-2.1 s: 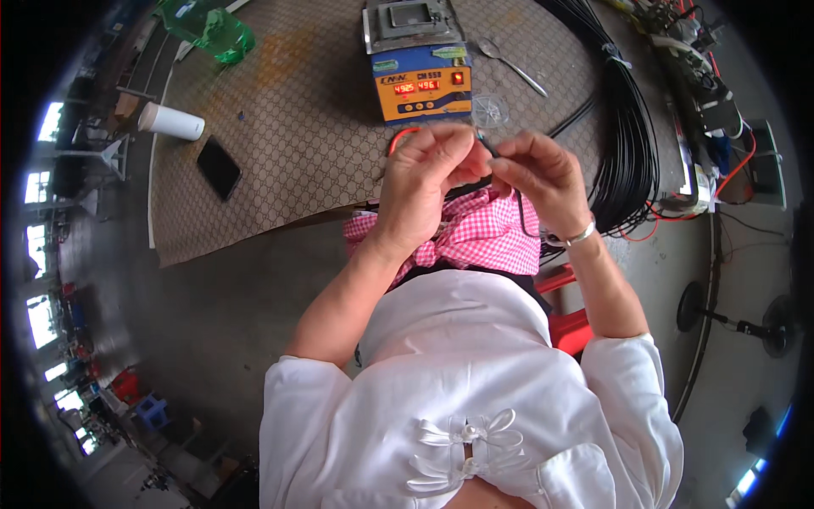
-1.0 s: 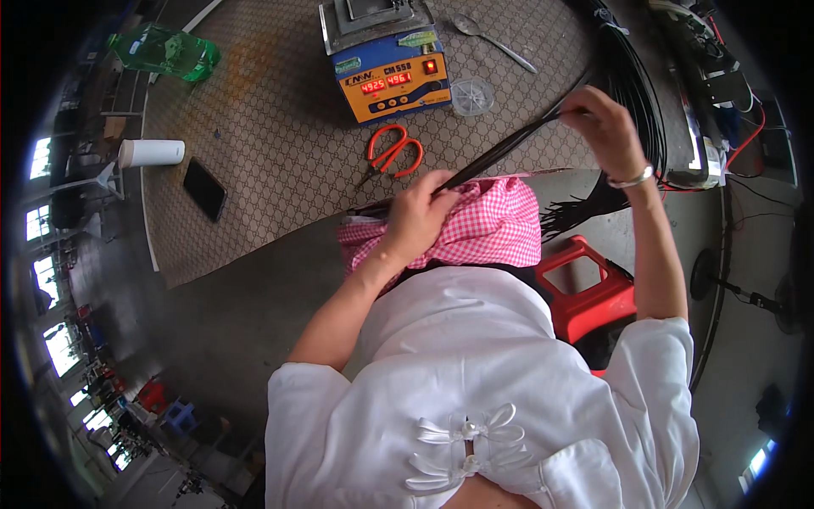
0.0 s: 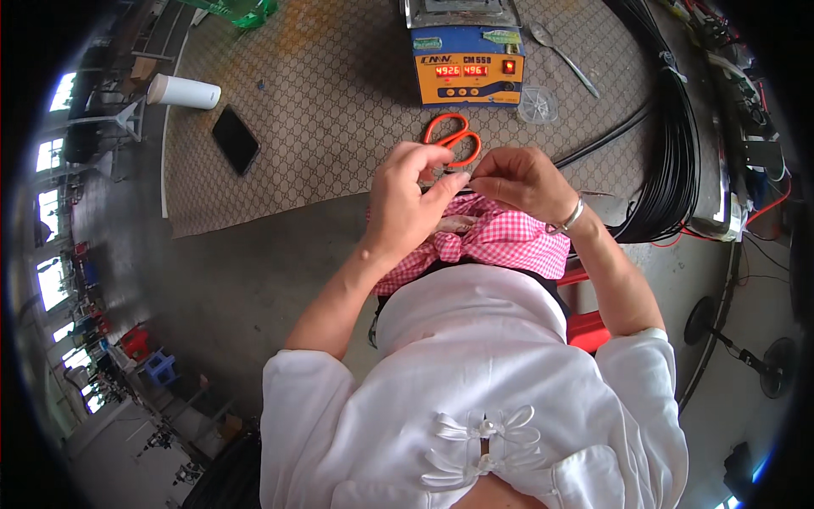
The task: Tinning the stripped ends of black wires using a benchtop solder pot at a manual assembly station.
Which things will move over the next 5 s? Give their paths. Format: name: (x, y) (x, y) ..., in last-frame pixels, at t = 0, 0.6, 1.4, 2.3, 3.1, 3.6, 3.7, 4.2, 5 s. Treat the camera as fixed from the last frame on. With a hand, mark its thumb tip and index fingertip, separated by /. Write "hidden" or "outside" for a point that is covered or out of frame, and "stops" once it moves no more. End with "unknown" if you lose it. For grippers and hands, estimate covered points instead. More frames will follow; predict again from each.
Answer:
black wire with stripped end: (468, 186) (484, 163) (484, 163) (484, 162) (482, 162) (482, 163) (482, 163) (481, 165) (485, 153)
left hand: (460, 176)/(449, 155) (404, 111)/(419, 126) (460, 150)/(462, 144) (450, 130)/(466, 141) (449, 132)/(465, 145) (449, 133)/(465, 144) (449, 132)/(465, 144) (448, 135)/(465, 146) (464, 153)/(464, 142)
right hand: (478, 184)/(481, 185) (498, 168)/(488, 181) (498, 174)/(496, 177) (501, 169)/(493, 174) unknown

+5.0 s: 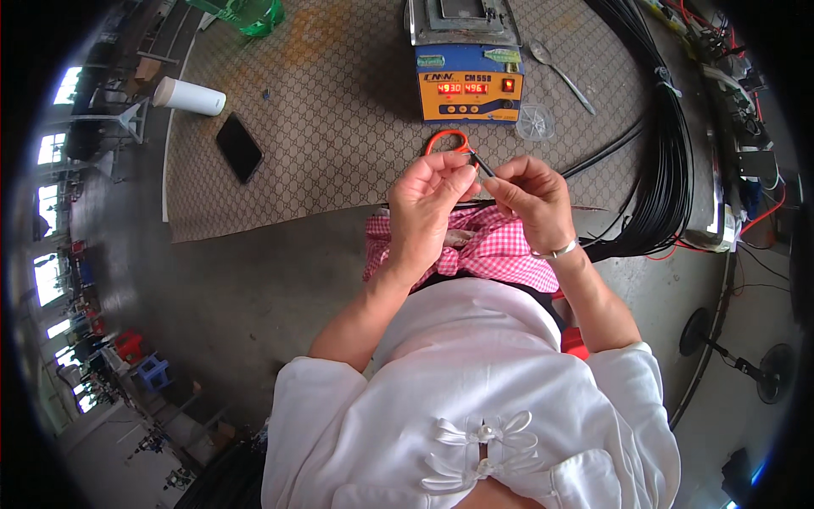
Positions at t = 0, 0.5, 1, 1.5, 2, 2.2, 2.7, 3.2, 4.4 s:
black wire with stripped end: (486, 169) (480, 184) (484, 176) (482, 175) (481, 171) (479, 169) (475, 170) (477, 169) (556, 122)
left hand: (466, 170)/(466, 158) (457, 170)/(463, 167) (465, 168)/(471, 165) (448, 158)/(465, 166) (453, 159)/(466, 165) (448, 155)/(463, 162) (444, 158)/(457, 165) (440, 153)/(460, 159) unknown
right hand: (493, 183)/(500, 181) (490, 199)/(496, 198) (494, 188)/(492, 190) (493, 187)/(490, 192) (496, 184)/(492, 188) (493, 183)/(490, 187) (489, 183)/(487, 189) (491, 183)/(491, 186) (566, 124)/(567, 124)

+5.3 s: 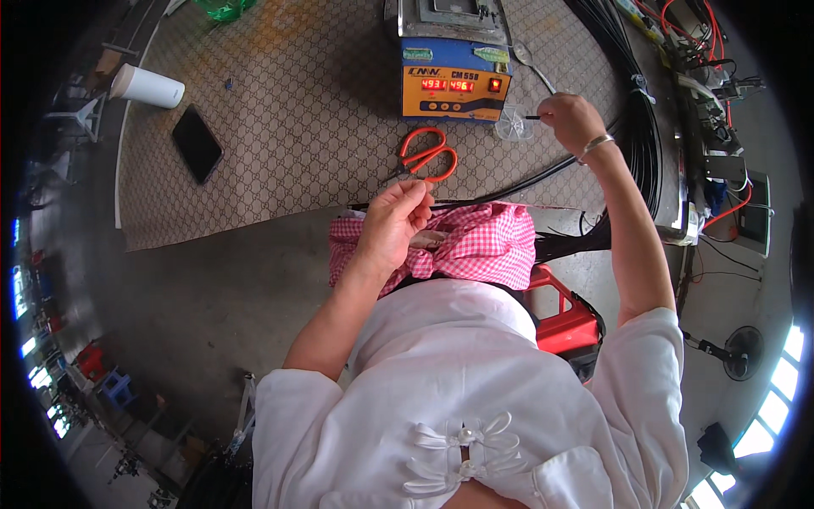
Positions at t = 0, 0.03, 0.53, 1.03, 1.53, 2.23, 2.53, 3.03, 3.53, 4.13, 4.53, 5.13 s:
black wire with stripped end: (533, 117) (534, 116) (501, 20) (481, 6) (473, 10) (481, 1) outside (486, 8) (486, 11) (475, 8) (490, 2) (510, 43)
left hand: (419, 185)/(427, 186) (418, 184)/(426, 185) (407, 180)/(416, 181) (402, 179)/(412, 181) (402, 179)/(411, 182) (401, 180)/(411, 181) (401, 179)/(411, 181) (401, 179)/(410, 182) (401, 179)/(410, 182) (401, 179)/(411, 183) (402, 182)/(411, 184) (448, 104)/(456, 103)
right hand: (548, 112)/(544, 111) (550, 110)/(547, 109) (516, 10)/(520, 12) outside outside outside/(494, 7) outside (493, 2)/(490, 4) (493, 5)/(489, 6) (492, 3)/(481, 1) (498, 3)/outside (527, 58)/(518, 57)

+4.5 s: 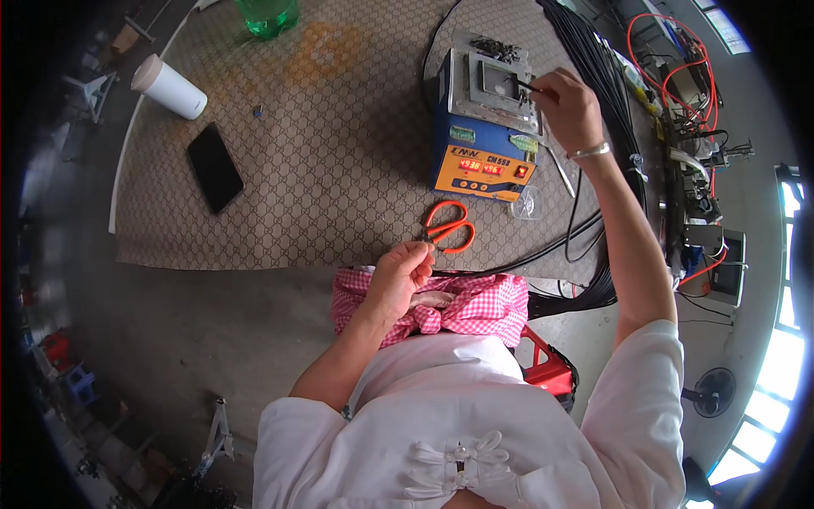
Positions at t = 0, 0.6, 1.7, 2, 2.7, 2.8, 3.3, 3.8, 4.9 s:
black wire with stripped end: (529, 87) (555, 150) (553, 194) (544, 193) (530, 197) (528, 198) (529, 186) (533, 117) (516, 96)
left hand: (420, 246)/(428, 249) (496, 200)/(498, 196) (539, 183)/(545, 180) (530, 178)/(537, 177) (515, 171)/(523, 182) (514, 171)/(522, 182) (502, 172)/(517, 178) (479, 204)/(487, 203) (458, 210)/(466, 209)
right hand: (536, 90)/(536, 84) (565, 167)/(558, 163) (556, 211)/(546, 208) (548, 209)/(540, 204) (529, 211)/(526, 205) (527, 211)/(524, 204) (538, 201)/(533, 202) (542, 138)/(542, 130) (525, 102)/(522, 98)

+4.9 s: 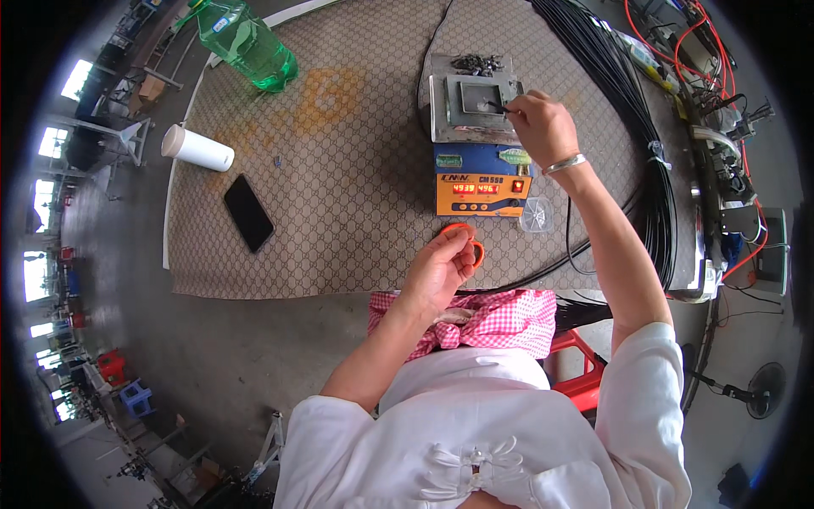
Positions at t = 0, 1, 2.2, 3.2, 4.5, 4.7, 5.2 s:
black wire with stripped end: (505, 109) (506, 110) (491, 111) (510, 129) (494, 112) (516, 160) (530, 226)
left hand: (461, 233)/(470, 230) (457, 246)/(468, 244) (460, 234)/(470, 234) (471, 217)/(484, 210) (459, 223)/(470, 219) (468, 215)/(481, 209) (496, 220)/(516, 216)
right hand: (515, 113)/(512, 109) (508, 80)/(511, 82) (511, 110)/(509, 108) (530, 130)/(526, 121) (515, 112)/(512, 109) (533, 165)/(522, 160) (544, 230)/(531, 220)

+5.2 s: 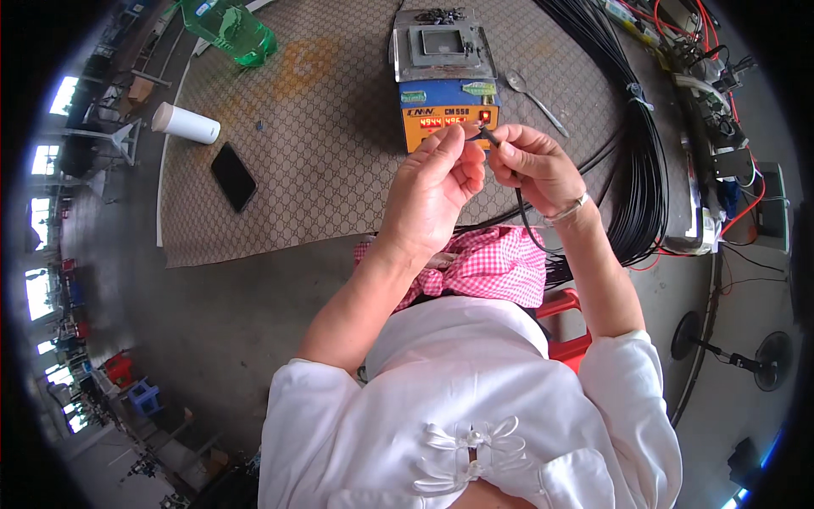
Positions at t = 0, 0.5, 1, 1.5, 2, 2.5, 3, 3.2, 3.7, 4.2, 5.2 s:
black wire with stripped end: (491, 137) (488, 148) (489, 158) (493, 171) (493, 165) (478, 173) (454, 180) (455, 188) (447, 175) (468, 108) (473, 51)
left hand: (449, 127)/(473, 127) (450, 132)/(477, 133) (457, 143)/(481, 140) (461, 147)/(477, 161) (457, 146)/(467, 156) (445, 159)/(455, 164) (422, 169)/(427, 171) (420, 188)/(431, 187) (453, 243)/(457, 254) (453, 250)/(460, 255) (456, 258)/(460, 261)
right hand: (508, 143)/(495, 136) (505, 156)/(490, 148) (509, 167)/(493, 160) (513, 176)/(494, 174) (514, 170)/(496, 164) (499, 176)/(484, 170) (472, 190)/(466, 177) (468, 201)/(463, 189) (456, 182)/(448, 182) (481, 120)/(479, 117) (484, 54)/(485, 47)

